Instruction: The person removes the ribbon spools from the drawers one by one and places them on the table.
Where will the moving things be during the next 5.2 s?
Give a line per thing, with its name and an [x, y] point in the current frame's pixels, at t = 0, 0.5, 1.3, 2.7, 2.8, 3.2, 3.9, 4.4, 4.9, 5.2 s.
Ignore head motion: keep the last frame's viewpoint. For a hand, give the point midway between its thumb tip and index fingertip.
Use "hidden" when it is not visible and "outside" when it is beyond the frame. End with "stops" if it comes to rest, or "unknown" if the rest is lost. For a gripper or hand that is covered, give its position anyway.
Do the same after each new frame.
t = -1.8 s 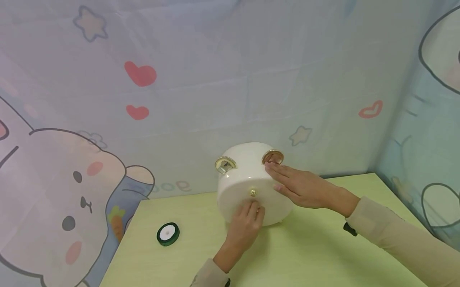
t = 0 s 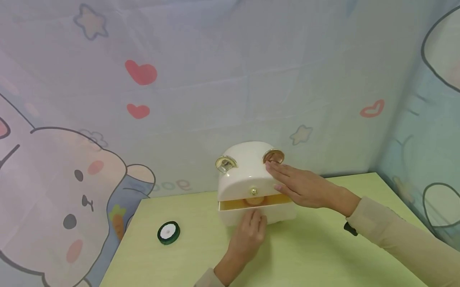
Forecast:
wide white middle drawer with pearl knob: [257, 212] [258, 216] [260, 222] [263, 229] stops
pink ribbon spool: [254, 201] [256, 206] [257, 216] [260, 226] stops
left hand: [257, 213] [259, 221] [261, 235] [263, 247] [264, 247] [264, 248] [265, 249] [264, 244] [265, 230] [264, 218]

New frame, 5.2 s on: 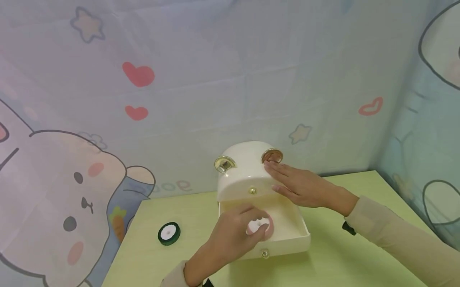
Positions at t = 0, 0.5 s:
left hand: [263, 218] [258, 205]

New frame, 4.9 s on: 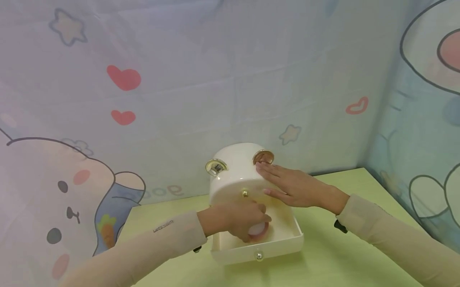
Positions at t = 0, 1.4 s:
pink ribbon spool: [257, 230] [232, 221]
left hand: [256, 226] [235, 217]

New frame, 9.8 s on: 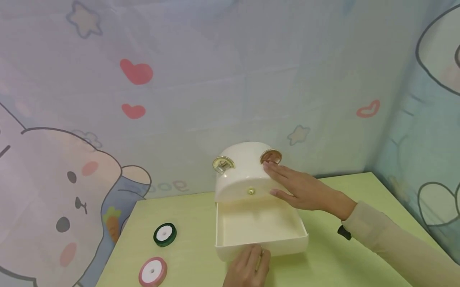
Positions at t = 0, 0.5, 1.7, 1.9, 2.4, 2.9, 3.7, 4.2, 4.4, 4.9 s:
wide white middle drawer with pearl knob: [260, 229] [257, 224] [254, 212] [253, 212] [253, 210] stops
left hand: [263, 249] [257, 239] [253, 213] [253, 211] [252, 208] [252, 205] [252, 205] [253, 210] [255, 216] [259, 221]

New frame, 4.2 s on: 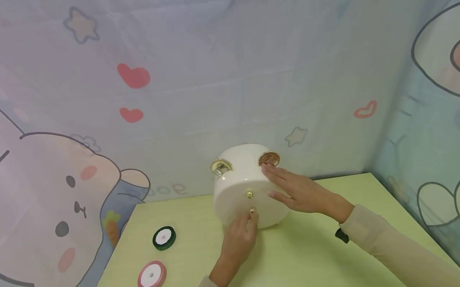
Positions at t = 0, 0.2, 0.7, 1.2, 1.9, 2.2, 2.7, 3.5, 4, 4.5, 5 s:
curved white bottom drawer with pearl knob: [257, 223] [257, 223] [257, 223] [257, 223] [253, 221] [253, 221] [252, 221] [254, 221] [255, 225] [256, 232] [257, 238]
left hand: [252, 212] [254, 218] [258, 223] [259, 224] [255, 222] [256, 220] [257, 218] [257, 222] [260, 232] [261, 247] [264, 261]

